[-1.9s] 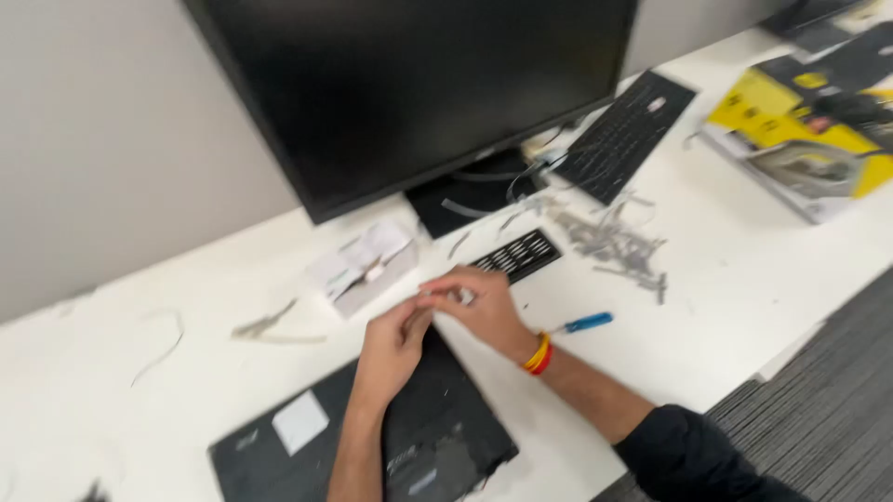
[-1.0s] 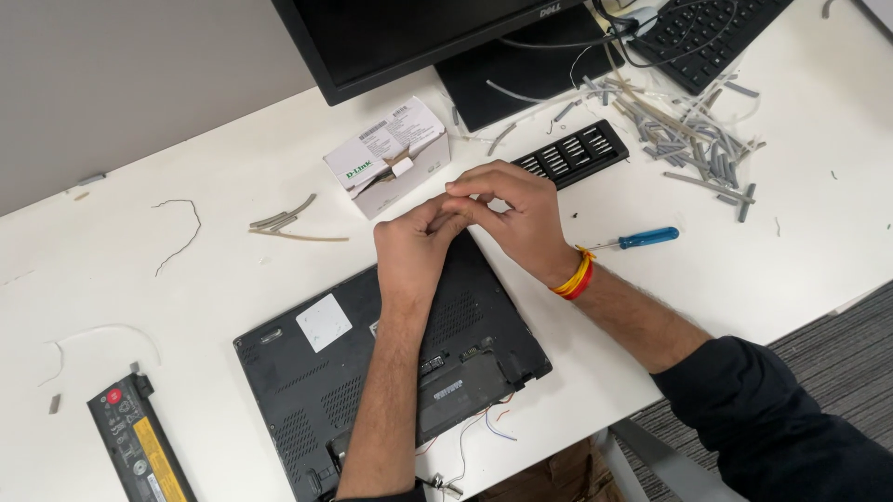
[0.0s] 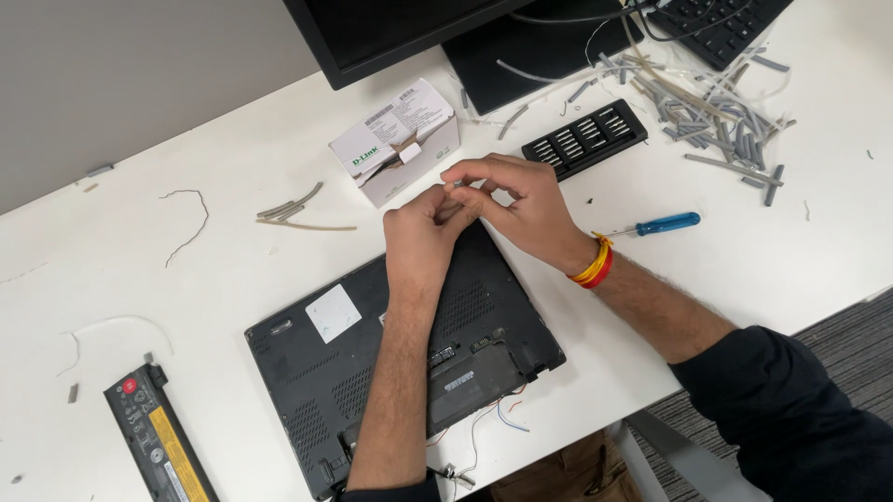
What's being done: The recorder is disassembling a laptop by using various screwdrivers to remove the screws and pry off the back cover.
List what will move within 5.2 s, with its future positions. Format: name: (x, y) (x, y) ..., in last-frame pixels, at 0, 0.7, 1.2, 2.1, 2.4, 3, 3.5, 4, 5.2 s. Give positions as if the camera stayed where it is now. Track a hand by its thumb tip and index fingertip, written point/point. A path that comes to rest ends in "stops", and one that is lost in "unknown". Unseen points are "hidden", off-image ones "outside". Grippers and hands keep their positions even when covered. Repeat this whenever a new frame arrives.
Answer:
black laptop: (402, 360) (402, 360) (402, 360) (380, 350) (381, 348) (373, 352) (383, 347) (384, 345) (385, 356)
silver precision screwdriver: (455, 188) (471, 174) (490, 157) (453, 195) (462, 187) (468, 185) (497, 169) (496, 165) (495, 155)
left hand: (477, 204)/(460, 201) (476, 213)/(465, 205) (470, 214)/(456, 209) (244, 415)/(240, 414) (239, 427)/(235, 414) (195, 442)/(219, 412) (259, 409)/(250, 403) (263, 416)/(256, 401) (488, 244)/(433, 208)
right hand: (458, 194)/(448, 176) (463, 192)/(460, 153) (479, 169)/(482, 123) (452, 216)/(472, 210) (452, 213)/(476, 212) (453, 209)/(477, 211) (466, 202)/(487, 188) (465, 205)/(490, 190) (494, 137)/(479, 164)

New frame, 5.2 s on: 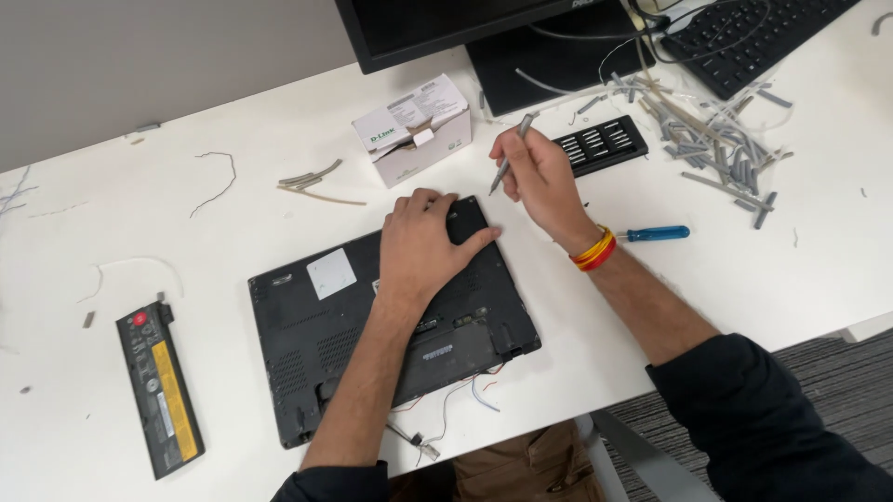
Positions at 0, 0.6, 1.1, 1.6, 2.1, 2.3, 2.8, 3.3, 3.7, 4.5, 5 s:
black laptop: (392, 319) (389, 324) (384, 328) (388, 327) (389, 329) (391, 327) (396, 329) (398, 334) (400, 333) stops
silver precision screwdriver: (511, 153) (485, 168) (464, 180) hidden hidden hidden (477, 190) hidden hidden hidden hidden
left hand: (497, 235)/(449, 198) (489, 228)/(448, 202) (480, 228)/(440, 206) (476, 226)/(435, 211) (471, 219)/(433, 213) (475, 221)/(435, 214) (480, 226)/(437, 212) (479, 223)/(438, 216) (480, 221)/(439, 214) (484, 228)/(442, 216) (490, 227)/(447, 218)
right hand: (512, 136)/(496, 161) (473, 169)/(469, 170) (468, 176)/(470, 169) (473, 187)/(489, 195) (487, 182)/(495, 172) (486, 168)/(479, 154) (481, 193)/(502, 200) (483, 192)/(496, 184) (493, 188)/(498, 169) (488, 195)/(500, 187) (498, 177)/(498, 155)

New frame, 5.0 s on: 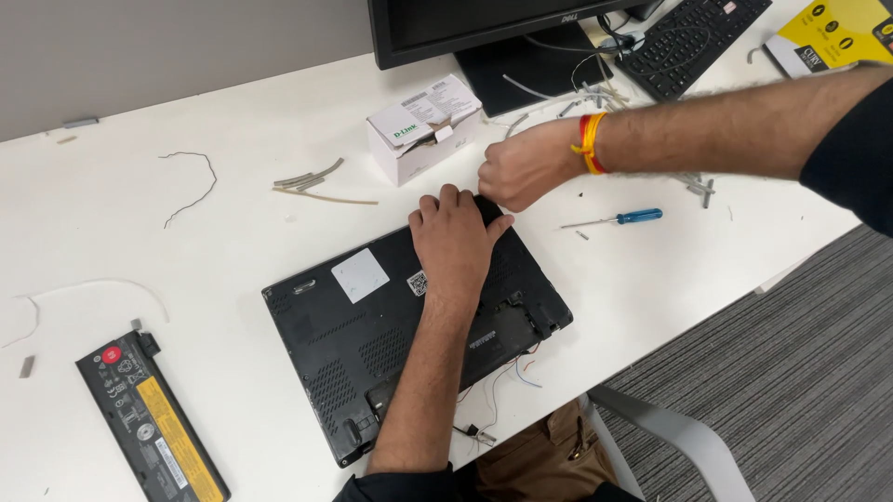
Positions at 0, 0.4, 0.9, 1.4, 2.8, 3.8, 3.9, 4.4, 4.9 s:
silver precision screwdriver: hidden hidden (563, 207) (557, 220) (587, 245) (557, 234) (558, 233) (572, 234) (547, 216)
blue-handled screwdriver: (624, 218) (624, 218) (624, 218) (624, 218) (622, 229) (606, 224) stops
left hand: (510, 223)/(466, 216) (512, 222)/(497, 195) (521, 227)/(515, 225) (534, 242)/(516, 239) (531, 244)/(528, 228) (513, 213)/(517, 198) (516, 216)/(522, 202) (521, 226)/(525, 209) (511, 219)/(510, 177)
right hand: (515, 180)/(519, 161) (515, 210)/(526, 201) (540, 224)/(546, 213) (530, 237)/(526, 246) (570, 246)/(571, 235) (554, 246)/(554, 225) (553, 245)/(553, 228) (558, 245)/(562, 223) (561, 219)/(547, 222)

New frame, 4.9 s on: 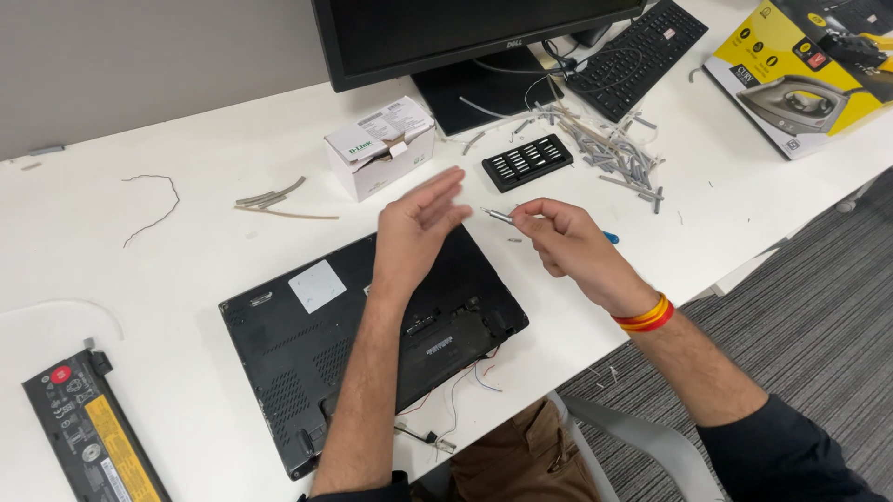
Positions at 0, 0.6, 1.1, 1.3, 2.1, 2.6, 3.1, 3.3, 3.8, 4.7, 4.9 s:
black laptop: (371, 337) (352, 337) (354, 337) (353, 337) (358, 344) stops
silver precision screwdriver: (508, 219) (446, 191) (446, 193) (447, 193) (442, 193) (434, 204) hidden hidden hidden hidden hidden
left hand: (473, 221)/(470, 181) (421, 218)/(406, 213) stops
right hand: (521, 221)/(508, 224) (447, 189)/(466, 208) (451, 192)/(472, 206) (453, 193)/(469, 201) (439, 183)/(465, 195) (434, 200)/(452, 207) (453, 205)/(466, 200) (455, 199)/(469, 193) (460, 199)/(463, 186) (451, 201)/(461, 197) (446, 204)/(456, 199)

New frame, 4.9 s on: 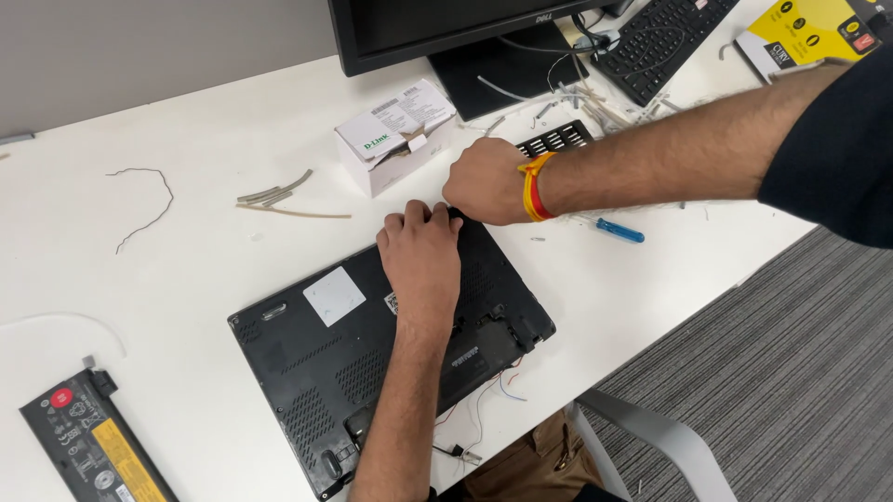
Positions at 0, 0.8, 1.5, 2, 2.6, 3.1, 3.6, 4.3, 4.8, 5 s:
silver precision screwdriver: hidden (473, 203) (535, 255) (534, 261) hidden hidden hidden (512, 272) hidden hidden
left hand: (456, 220)/(439, 210) (459, 223)/(442, 209) (458, 224)/(443, 213) (471, 234)/(442, 218) (473, 237)/(444, 217) (473, 239)/(445, 218) (470, 241)/(443, 220) (465, 237)/(443, 220) (453, 237)/(440, 221) (453, 238)/(440, 221)
right hand: (479, 203)/(489, 198) (488, 208)/(497, 190) (539, 265)/(544, 261) (533, 272)/(543, 261) (520, 259)/(544, 259) (528, 257)/(531, 256) (526, 263)/(533, 260) (536, 265)/(544, 261) (531, 270)/(535, 268) (509, 289)/(552, 273)

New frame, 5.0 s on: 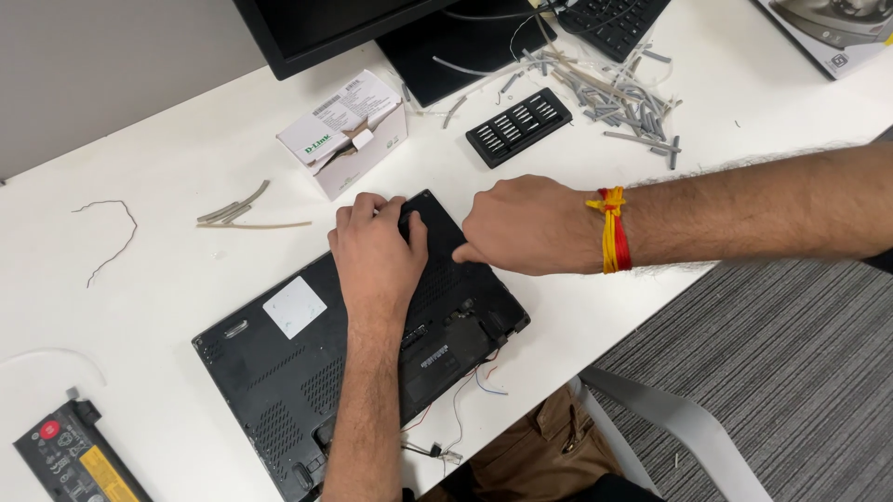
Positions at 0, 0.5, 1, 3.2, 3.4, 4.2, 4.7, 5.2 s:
black laptop: (360, 354) (359, 353) (357, 356) (354, 316) (296, 347) (361, 331) (354, 337) (362, 325)
silver precision screwdriver: hidden hidden (479, 228) (533, 245) (542, 243) (555, 233) (545, 241) (530, 241)
right hand: (478, 265)/(523, 241) (476, 256)/(524, 238) (467, 249)/(519, 234) (499, 275)/(493, 241) (503, 272)/(534, 268) (521, 263)/(550, 261) (503, 263)/(534, 263) (497, 269)/(519, 269)

